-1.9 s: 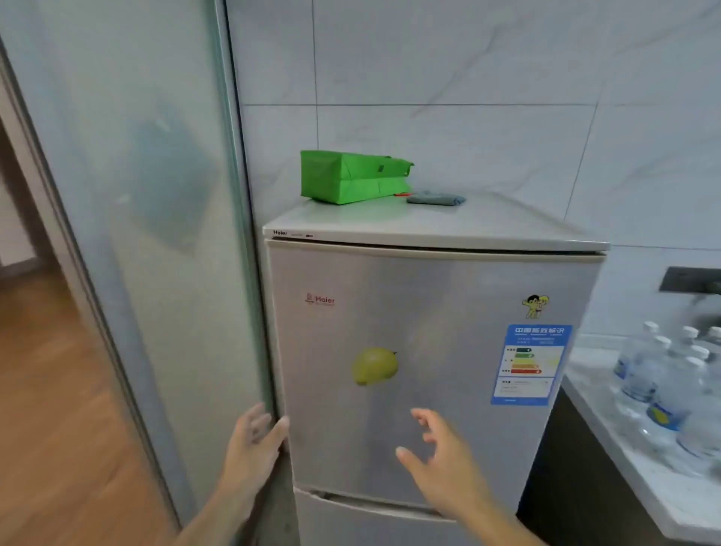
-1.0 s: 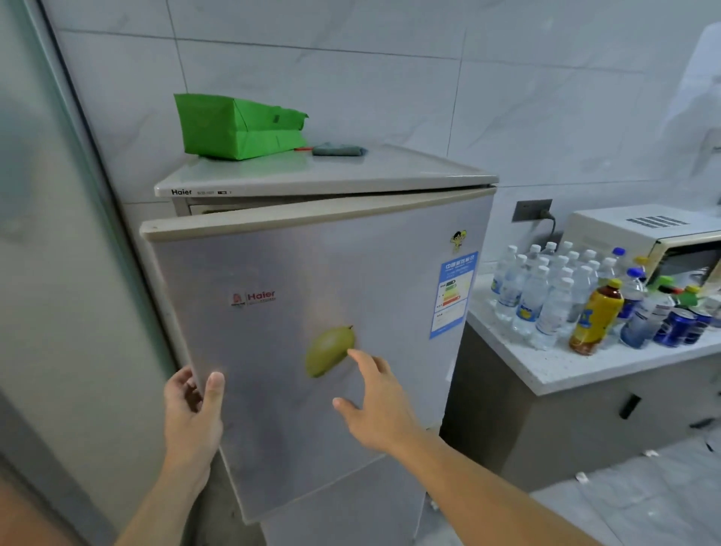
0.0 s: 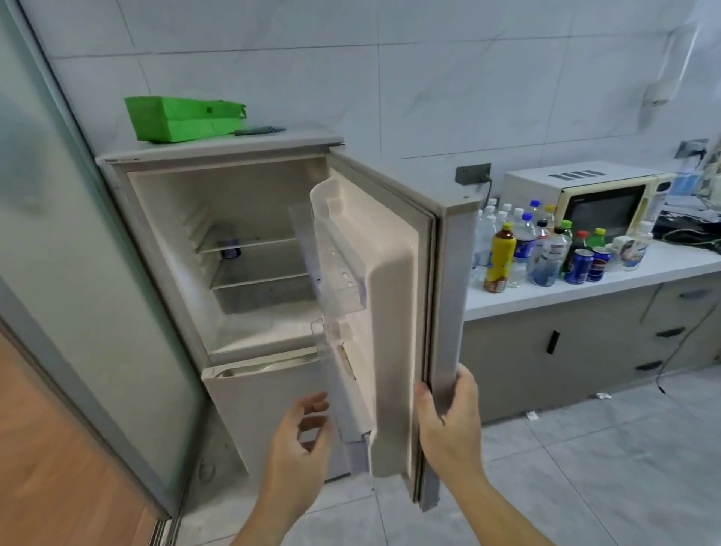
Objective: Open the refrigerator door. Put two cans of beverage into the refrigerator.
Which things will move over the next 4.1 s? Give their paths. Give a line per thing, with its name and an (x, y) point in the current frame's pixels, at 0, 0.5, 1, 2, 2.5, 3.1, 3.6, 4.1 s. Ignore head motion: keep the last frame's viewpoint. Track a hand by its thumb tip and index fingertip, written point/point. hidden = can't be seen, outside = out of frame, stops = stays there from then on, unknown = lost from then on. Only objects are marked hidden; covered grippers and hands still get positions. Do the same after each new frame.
silver upper refrigerator door: (383, 321) (443, 268) (433, 243) (399, 271) stops
blue Pepsi can: (579, 266) (579, 266) (579, 266) (579, 266) (579, 266) (579, 263) (582, 271) (592, 328)
blue Pepsi can: (598, 263) (598, 263) (598, 263) (598, 263) (598, 263) (597, 261) (601, 262) (594, 302)
left hand: (329, 422)/(329, 399) (419, 342)/(421, 324) (492, 339)/(477, 312) (557, 295)/(552, 283) (591, 291)/(576, 275) (597, 266)/(574, 255) (595, 272)/(575, 263) (602, 316)/(572, 320)
right hand: (416, 387)/(437, 367) (556, 290)/(547, 288) (539, 253)/(537, 252) (539, 249)/(533, 243) (610, 275)/(612, 272) (596, 265)/(595, 254) (597, 269)/(596, 254) (599, 306)/(578, 291)

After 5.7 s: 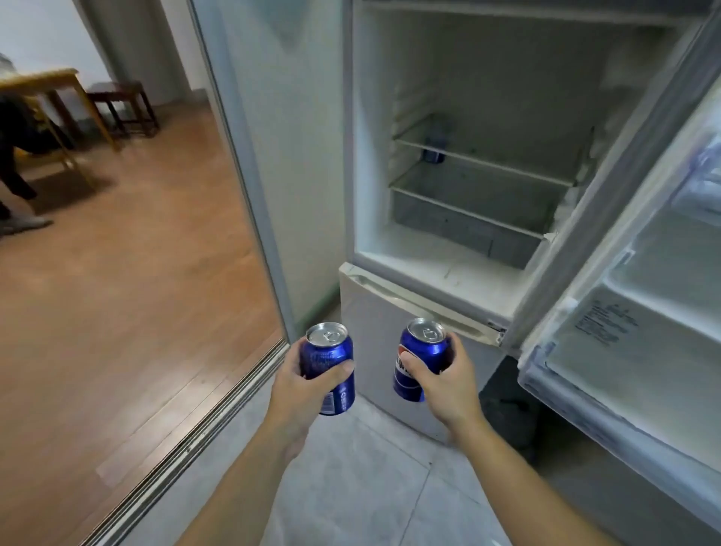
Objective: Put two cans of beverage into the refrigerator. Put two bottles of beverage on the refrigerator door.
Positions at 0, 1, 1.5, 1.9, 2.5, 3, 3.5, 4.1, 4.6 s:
blue Pepsi can: (328, 367) (366, 188) (374, 167) (381, 169) (408, 169) (415, 166) (416, 163) (416, 163) hidden
blue Pepsi can: (421, 359) (416, 162) (415, 147) (414, 135) (413, 114) (413, 114) hidden hidden hidden
left hand: (352, 370)/(329, 338) (381, 189)/(366, 175) (388, 170)/(374, 158) (395, 169)/(380, 160) (418, 165)/(406, 158) (382, 181)/(381, 172) (358, 195)/(359, 191) (367, 294)/(369, 289) unknown
right hand: (399, 359)/(427, 328) (409, 174)/(428, 161) unknown

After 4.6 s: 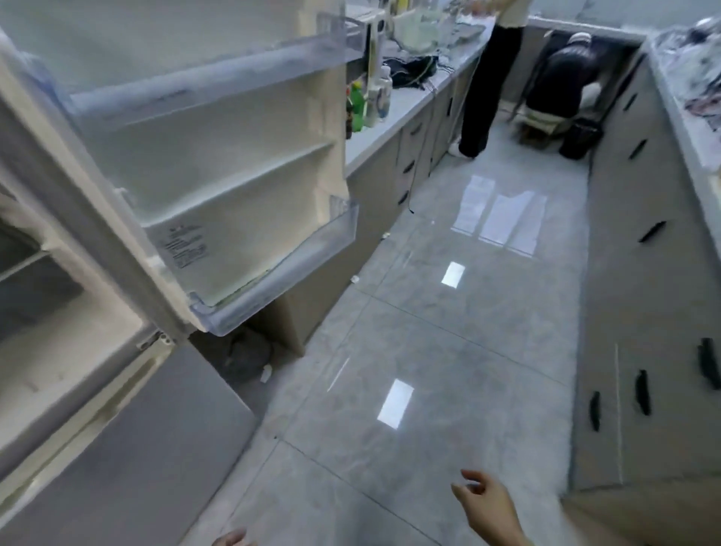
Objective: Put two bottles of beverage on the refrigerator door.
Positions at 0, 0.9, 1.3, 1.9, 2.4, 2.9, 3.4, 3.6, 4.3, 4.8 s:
small cola bottle with red cap: (348, 118) (348, 118) (348, 118) (348, 118) (348, 118) (348, 118) (345, 112) (350, 111) (351, 123) (381, 149)
small green bottle with yellow cap: (357, 107) (357, 107) (357, 107) (357, 107) (357, 107) (357, 107) (354, 107) (358, 110) (363, 111) (389, 132)

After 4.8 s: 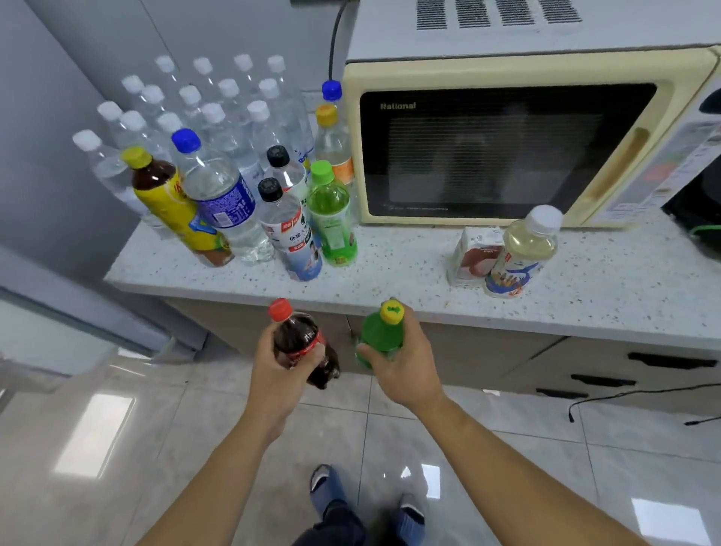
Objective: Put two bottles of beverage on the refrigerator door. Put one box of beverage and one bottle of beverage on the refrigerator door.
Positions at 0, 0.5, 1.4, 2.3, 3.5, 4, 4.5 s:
small cola bottle with red cap: (303, 343) (116, 441) outside outside outside stops
small green bottle with yellow cap: (382, 333) (213, 405) outside outside outside stops
left hand: (320, 350)/(299, 323) (128, 449)/(85, 434) outside outside outside (70, 497)/(84, 477) (176, 432)/(185, 420)
right hand: (358, 348)/(380, 312) (172, 435)/(183, 384) outside outside outside outside outside

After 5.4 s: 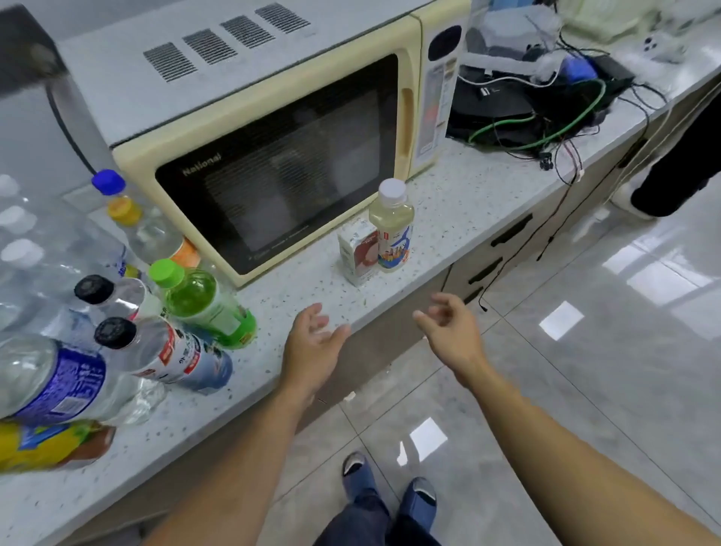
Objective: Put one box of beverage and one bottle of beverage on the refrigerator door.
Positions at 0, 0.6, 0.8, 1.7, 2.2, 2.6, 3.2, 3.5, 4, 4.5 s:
small white and brown drink carton: (359, 251) (351, 246) (337, 258) outside outside hidden outside outside outside outside
pale drink bottle with white cap: (392, 226) (393, 223) (391, 226) (261, 522) outside outside outside outside outside outside
left hand: (345, 323)/(322, 301) (360, 253)/(350, 251) (338, 262)/(337, 260) outside outside unknown
right hand: (414, 311)/(430, 296) (372, 241)/(400, 211) (370, 239)/(398, 211) outside/(249, 510) outside unknown

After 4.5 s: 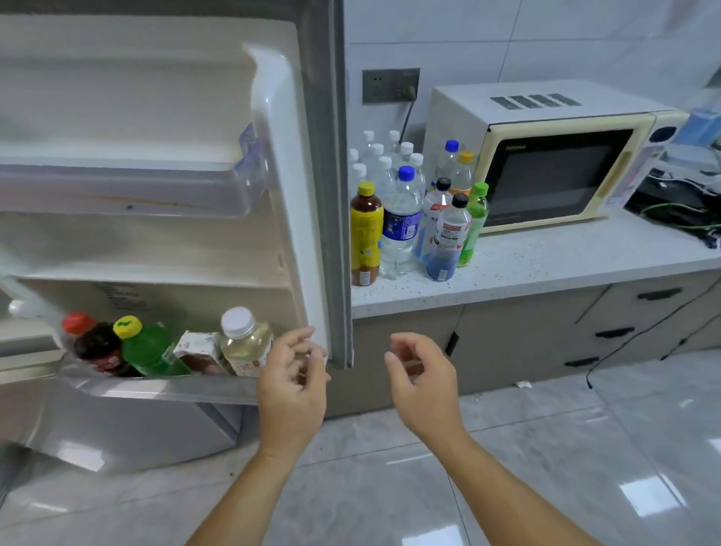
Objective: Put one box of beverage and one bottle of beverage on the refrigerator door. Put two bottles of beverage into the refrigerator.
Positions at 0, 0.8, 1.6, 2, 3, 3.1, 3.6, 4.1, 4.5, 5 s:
yellow-label iced tea bottle: (365, 234) (365, 234) (368, 229) (366, 231) (370, 252) (375, 256) (411, 333) (365, 517) outside outside
large clear bottle with blue label and cap: (400, 223) (400, 223) (394, 225) (392, 229) (394, 248) (401, 249) (434, 293) (390, 407) outside outside
left hand: (316, 349)/(315, 331) (405, 279)/(381, 266) (377, 193)/(365, 190) (381, 200)/(358, 197) (405, 243)/(374, 240) (414, 245)/(380, 243) (455, 318)/(414, 314) (406, 482)/(347, 495) outside outside
right hand: (390, 357)/(389, 341) (460, 278)/(464, 256) (387, 183)/(394, 177) (388, 207)/(397, 184) (404, 252)/(414, 219) (415, 256)/(422, 221) (469, 297)/(449, 266) (434, 439)/(394, 385) outside outside

